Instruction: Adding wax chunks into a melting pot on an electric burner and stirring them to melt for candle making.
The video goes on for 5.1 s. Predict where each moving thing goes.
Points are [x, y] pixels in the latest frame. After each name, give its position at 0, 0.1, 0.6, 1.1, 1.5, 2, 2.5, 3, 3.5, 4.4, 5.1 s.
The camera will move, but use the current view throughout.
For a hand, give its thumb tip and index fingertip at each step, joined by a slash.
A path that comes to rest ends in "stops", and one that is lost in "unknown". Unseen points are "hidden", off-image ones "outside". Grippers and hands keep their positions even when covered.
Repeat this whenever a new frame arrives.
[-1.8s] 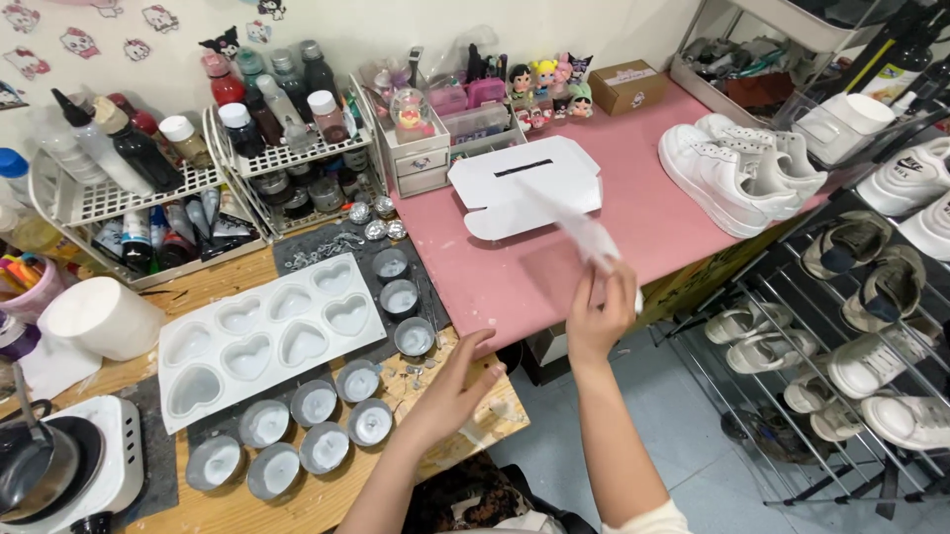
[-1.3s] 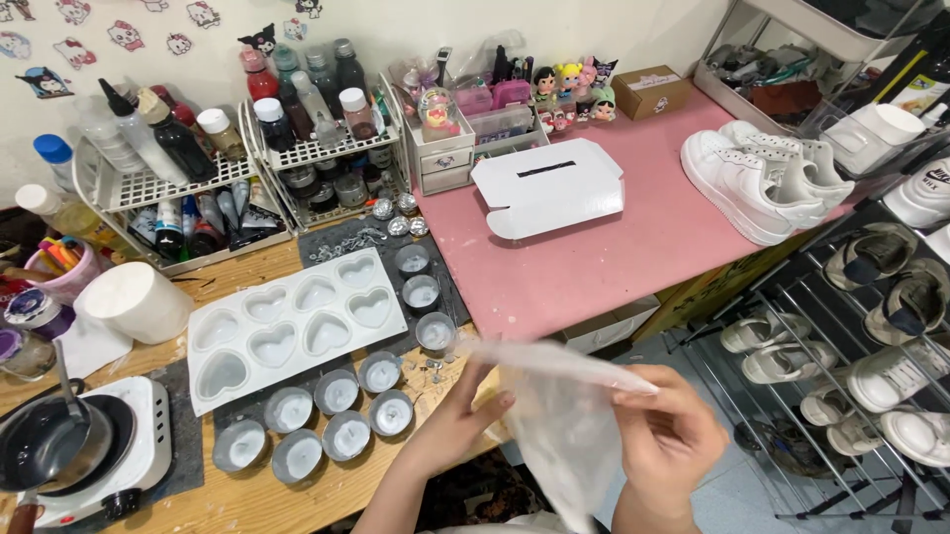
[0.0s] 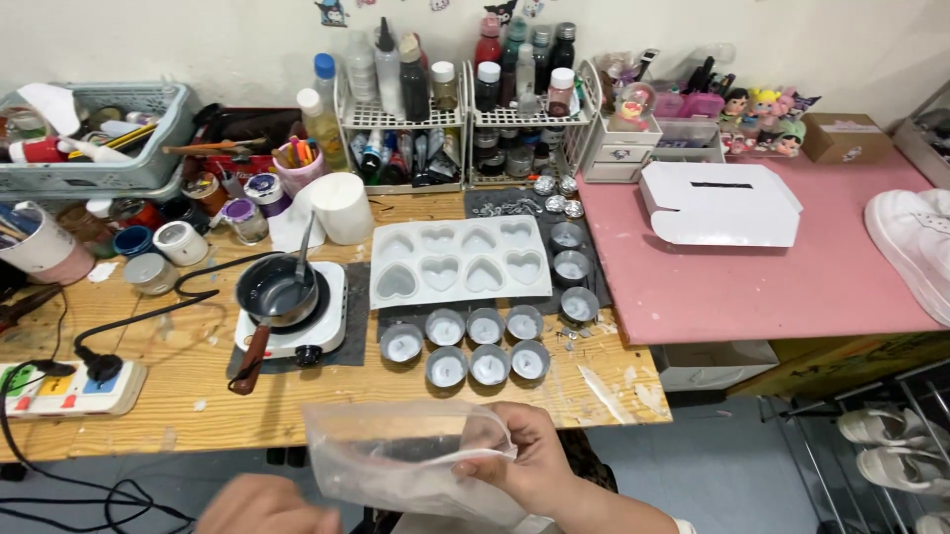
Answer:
clear zip bag of white wax: [423, 467] [417, 461] [408, 484] [421, 467] [441, 386] [478, 272] [492, 266] [485, 252] [496, 231] [554, 245] [545, 281]
right hand: [462, 467]/[474, 461] [449, 465]/[467, 453] [429, 533]/[413, 489] [496, 397]/[494, 409] [555, 352]/[478, 287] [545, 307]/[498, 296] [579, 250]/[565, 242] [564, 243]/[557, 232] [572, 262]/[561, 246] [575, 288]/[580, 267] [541, 320]/[546, 298]

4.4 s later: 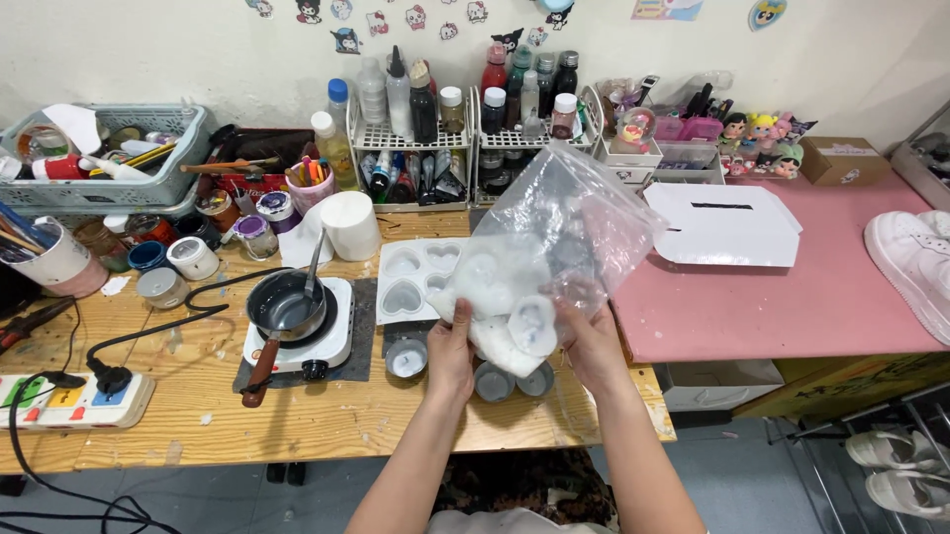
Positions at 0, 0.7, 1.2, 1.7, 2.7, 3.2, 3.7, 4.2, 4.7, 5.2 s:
clear zip bag of white wax: [542, 260] [533, 296] [530, 304] [525, 310] [505, 307] [500, 303] [492, 308] [492, 309] [487, 304] [484, 310]
left hand: [459, 304]/[476, 303] [471, 306]/[479, 299] [453, 305]/[476, 298] [440, 296]/[470, 293] [417, 290]/[459, 286] [403, 293]/[448, 284] [396, 288]/[440, 280] [402, 282]/[453, 280] [406, 285]/[449, 285] [411, 295]/[446, 293]
right hand: [564, 302]/[568, 281] [531, 335]/[536, 313] [635, 281]/[635, 261] [615, 284]/[583, 281] [473, 331]/[439, 287] [473, 319]/[457, 280] [458, 319]/[445, 294] [452, 334]/[409, 303] [441, 344]/[424, 315] [431, 332]/[417, 315]

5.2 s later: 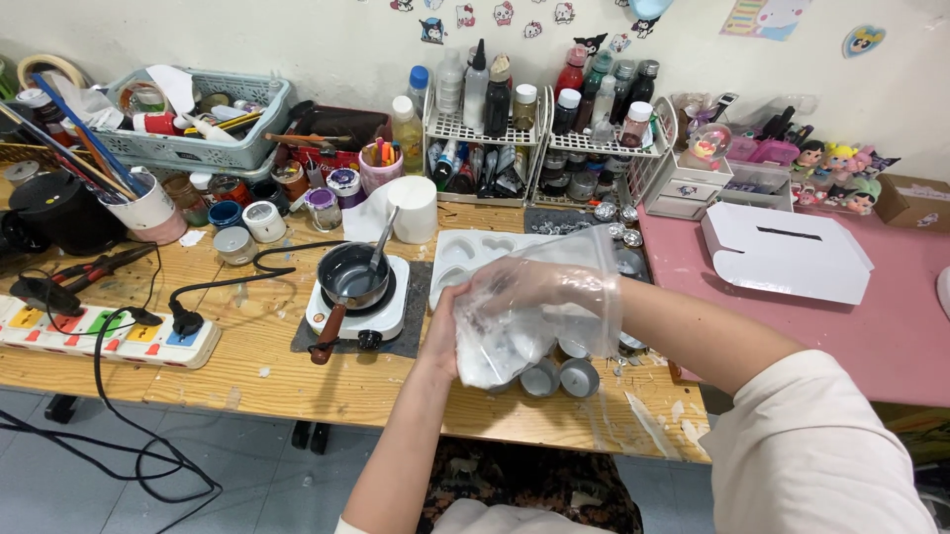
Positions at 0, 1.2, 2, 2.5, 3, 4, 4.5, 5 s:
clear zip bag of white wax: [531, 309] [492, 326] [484, 324] [492, 323] [486, 331] [498, 336] [499, 327] [513, 326]
pinch of small wax bits: hidden [502, 280] [487, 238] [449, 189] [353, 243] [351, 287] stops
left hand: [463, 284]/[495, 286] [417, 347]/[458, 327] [418, 355]/[459, 327] [419, 357]/[461, 332] [417, 358]/[463, 329] [421, 358]/[468, 331] [416, 348]/[456, 326] [429, 328]/[468, 306]
right hand: [481, 322]/[467, 304] [503, 286]/[495, 284] [494, 263]/[492, 261] [453, 217]/[457, 214] [362, 255]/[357, 253] [361, 243]/[354, 238] [548, 263]/[532, 260] [494, 344]/[464, 328]

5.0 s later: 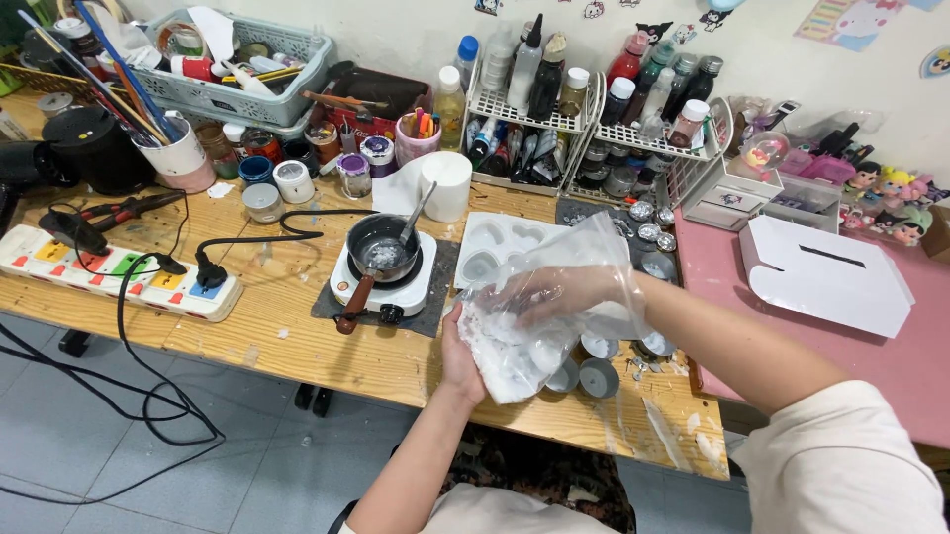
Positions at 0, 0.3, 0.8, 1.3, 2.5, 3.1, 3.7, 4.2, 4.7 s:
clear zip bag of white wax: [542, 311] [536, 313] [532, 311] [524, 306] [510, 310] [499, 309] [536, 277] [584, 237] [591, 255]
large white wax chunk: [502, 325] [502, 323] [543, 304] [559, 266] [390, 248] [366, 257] stops
left hand: [456, 304]/[498, 286] [450, 307]/[490, 289] [444, 310]/[486, 293] [438, 316]/[477, 300] [438, 313]/[480, 292] [427, 310]/[467, 289] [461, 306]/[491, 276] [508, 313]/[508, 282] [545, 304]/[549, 293]
right hand: [523, 328]/[493, 309] [518, 343]/[486, 305] [547, 306]/[526, 292] [557, 272]/[560, 256] [403, 249]/[396, 230] [444, 187]/[471, 192] [585, 271]/[590, 255] [684, 215]/[655, 217] [674, 239]/[662, 225]

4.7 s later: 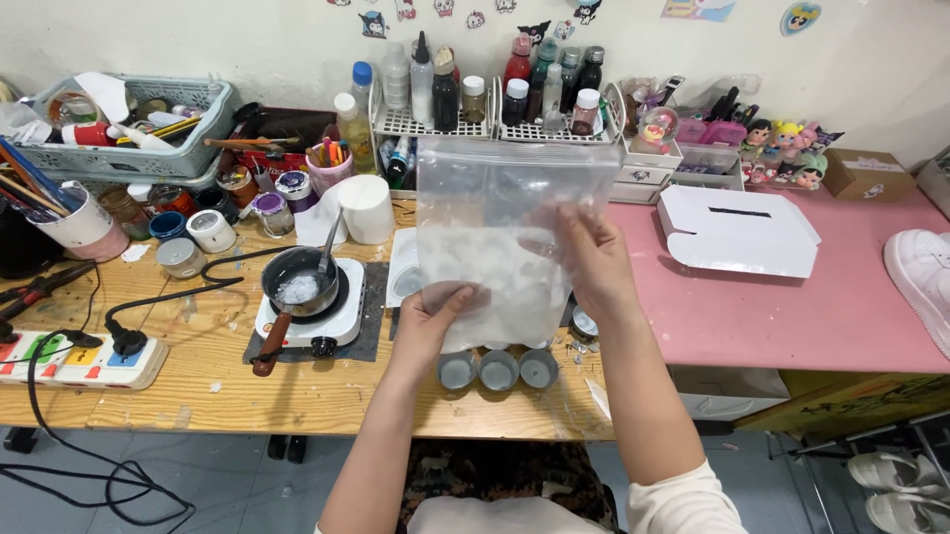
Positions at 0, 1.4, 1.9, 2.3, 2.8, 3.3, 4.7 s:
clear zip bag of white wax: [502, 245] [517, 295] [501, 276] [510, 292] [662, 300] [667, 298] [663, 291]
left hand: [472, 299]/[477, 288] [474, 271]/[465, 265] [463, 270]/[446, 255] [502, 314]/[500, 304] [621, 340]/[625, 336] [644, 347]/[652, 346] [265, 376]/[240, 366]
right hand: [565, 216]/[554, 206] [574, 281]/[580, 262] [564, 284]/[559, 276] [554, 322]/[569, 285] [700, 308]/[702, 291] [695, 290]/[701, 274] [456, 242]/[453, 234]

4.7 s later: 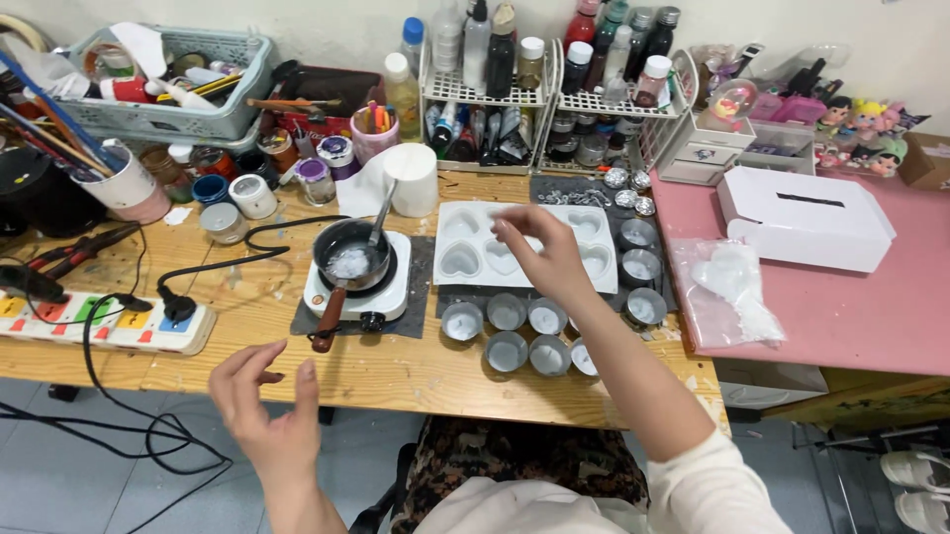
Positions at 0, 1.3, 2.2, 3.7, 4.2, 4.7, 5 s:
metal spoon: [382, 215] [350, 231] [353, 229] [360, 234] [368, 263] [371, 256] [370, 254]
left hand: [306, 359]/[281, 348] [342, 343]/[326, 315] [336, 338]/[323, 317] [342, 338]/[319, 320] [331, 338]/[316, 323] [352, 338]/[350, 350] [365, 335]/[355, 342]
right hand: [502, 228]/[499, 220] [363, 216]/[358, 209] [375, 217]/[374, 213] [378, 228]/[375, 222] [393, 284]/[382, 272] [404, 280]/[390, 269] [403, 278]/[390, 266]

